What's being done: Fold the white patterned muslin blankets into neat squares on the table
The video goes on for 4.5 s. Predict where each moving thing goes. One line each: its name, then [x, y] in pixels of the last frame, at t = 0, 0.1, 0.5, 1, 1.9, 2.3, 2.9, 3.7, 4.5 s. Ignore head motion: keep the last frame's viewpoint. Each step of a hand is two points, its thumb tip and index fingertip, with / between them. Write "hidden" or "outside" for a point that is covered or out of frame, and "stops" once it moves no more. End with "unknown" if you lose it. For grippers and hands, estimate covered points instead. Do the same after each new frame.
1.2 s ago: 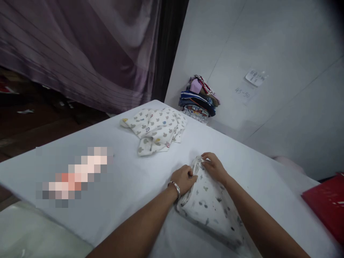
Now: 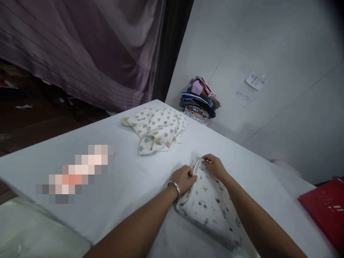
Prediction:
left hand: [195, 177]/[192, 177] [195, 177]/[192, 177] [195, 177]/[192, 177] [195, 177]/[192, 177] [195, 177]/[192, 177] [195, 175]/[192, 174] [198, 174]/[194, 164] [197, 177]/[193, 161] [197, 178]/[195, 160]
right hand: [205, 162]/[202, 160] [205, 162]/[202, 160] [204, 161]/[200, 157] [201, 161]/[197, 155] [210, 165]/[202, 161] [202, 161]/[196, 157] [213, 164]/[207, 155] [205, 164]/[198, 158] [207, 166]/[199, 161]

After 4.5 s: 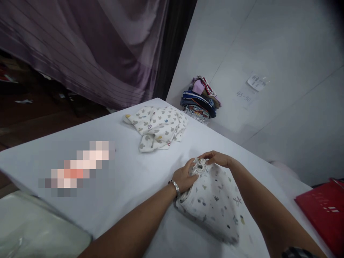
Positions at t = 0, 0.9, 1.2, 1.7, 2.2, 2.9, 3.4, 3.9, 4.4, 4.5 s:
folded white patterned muslin blanket: [212, 198] [213, 196] [213, 196] [210, 197] [214, 192] [214, 192] [216, 194] [223, 201] [230, 209] [229, 208]
left hand: [197, 176]/[195, 158] [201, 188]/[195, 177] [192, 203]/[188, 195] [191, 204]/[198, 186] [192, 199]/[197, 185] [210, 181]/[201, 165] [197, 174]/[187, 163] [204, 186]/[191, 187] [207, 202]/[190, 182] [205, 205]/[190, 182]
right hand: [206, 164]/[199, 160] [201, 161]/[196, 156] [200, 161]/[195, 155] [198, 161]/[195, 152] [201, 182]/[201, 168] [230, 194]/[232, 182] [260, 230]/[255, 216] [266, 233]/[256, 215] [259, 252]/[255, 227] [244, 257]/[243, 229]

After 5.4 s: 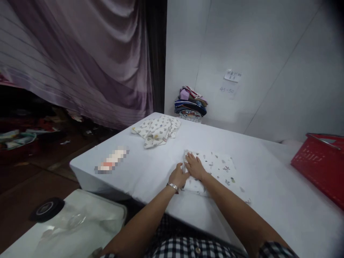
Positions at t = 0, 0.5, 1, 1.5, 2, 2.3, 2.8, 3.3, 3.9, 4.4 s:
folded white patterned muslin blanket: [212, 172] [210, 172] [211, 172] [211, 172] [211, 172] [211, 172] [214, 173] [229, 185] [227, 184] [222, 185]
left hand: [189, 173]/[182, 164] [189, 173]/[182, 165] [201, 162]/[196, 151] [200, 159]/[193, 150] [200, 174]/[195, 162] [194, 170]/[189, 160] [193, 167]/[188, 168] [205, 182]/[202, 181] [204, 178]/[200, 177] [201, 178]/[203, 180]
right hand: [186, 162]/[185, 155] [185, 157]/[186, 150] [213, 155]/[214, 150] [215, 155]/[217, 151] [229, 182]/[231, 173] [242, 179]/[244, 175] [235, 175]/[232, 178] [250, 184]/[251, 182] [246, 177]/[249, 175] [218, 179]/[216, 171]

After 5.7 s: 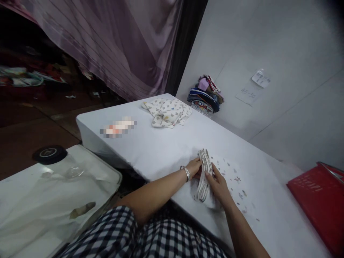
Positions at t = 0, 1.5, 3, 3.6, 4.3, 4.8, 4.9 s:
folded white patterned muslin blanket: [225, 181] [225, 181] [225, 182] [226, 182] [222, 182] [222, 180] [224, 167]
left hand: [205, 161]/[207, 162] [201, 165]/[203, 162] [206, 162]/[205, 166] [206, 163]/[206, 166] [203, 162]/[200, 165] [206, 157]/[202, 156] [208, 147]/[205, 145]
right hand: [207, 172]/[210, 162] [209, 170]/[208, 160] [206, 168]/[205, 160] [206, 169]/[205, 162] [240, 171]/[242, 171] [239, 165]/[235, 167] [246, 159]/[242, 159]

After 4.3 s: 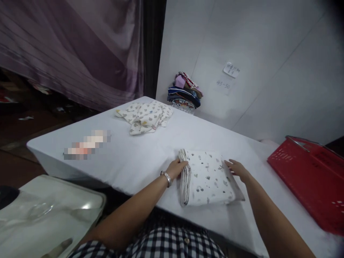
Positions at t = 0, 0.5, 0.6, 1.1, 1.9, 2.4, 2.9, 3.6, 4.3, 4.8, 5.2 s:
folded white patterned muslin blanket: [209, 177] [209, 174] [208, 162] [194, 158] [188, 160] [186, 161] [186, 162] [185, 161] [188, 160] stops
left hand: [188, 162]/[186, 165] [189, 156]/[186, 155] [189, 146]/[186, 145] [165, 157]/[173, 152] [162, 173]/[167, 170] [179, 169]/[180, 159] [168, 146]/[166, 148] [169, 143]/[165, 146] [177, 155]/[174, 146] [170, 156]/[166, 148] [172, 156]/[165, 154]
right hand: [225, 160]/[228, 160] [222, 156]/[221, 158] [228, 149]/[225, 149] [219, 168]/[216, 163] [201, 185]/[198, 172] [196, 169]/[197, 159] [196, 156]/[198, 149] [197, 154]/[199, 149] [198, 158]/[202, 151] [213, 162]/[214, 159] [211, 163]/[216, 160]

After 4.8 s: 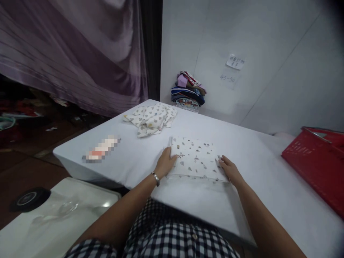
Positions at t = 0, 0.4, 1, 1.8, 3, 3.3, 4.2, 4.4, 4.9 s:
left hand: [176, 155]/[172, 148] [178, 155]/[172, 153] [174, 152]/[167, 147] [165, 170]/[172, 165] [182, 160]/[178, 148] [181, 160]/[178, 148] [182, 159]/[179, 149] [182, 159]/[179, 148] [172, 146]/[168, 149]
right hand: [220, 160]/[222, 156] [218, 160]/[224, 157] [217, 166]/[221, 160] [219, 186]/[212, 179] [179, 146]/[180, 138] [176, 145]/[177, 138] [205, 157]/[208, 150] [208, 158]/[209, 151] [221, 166]/[224, 161]

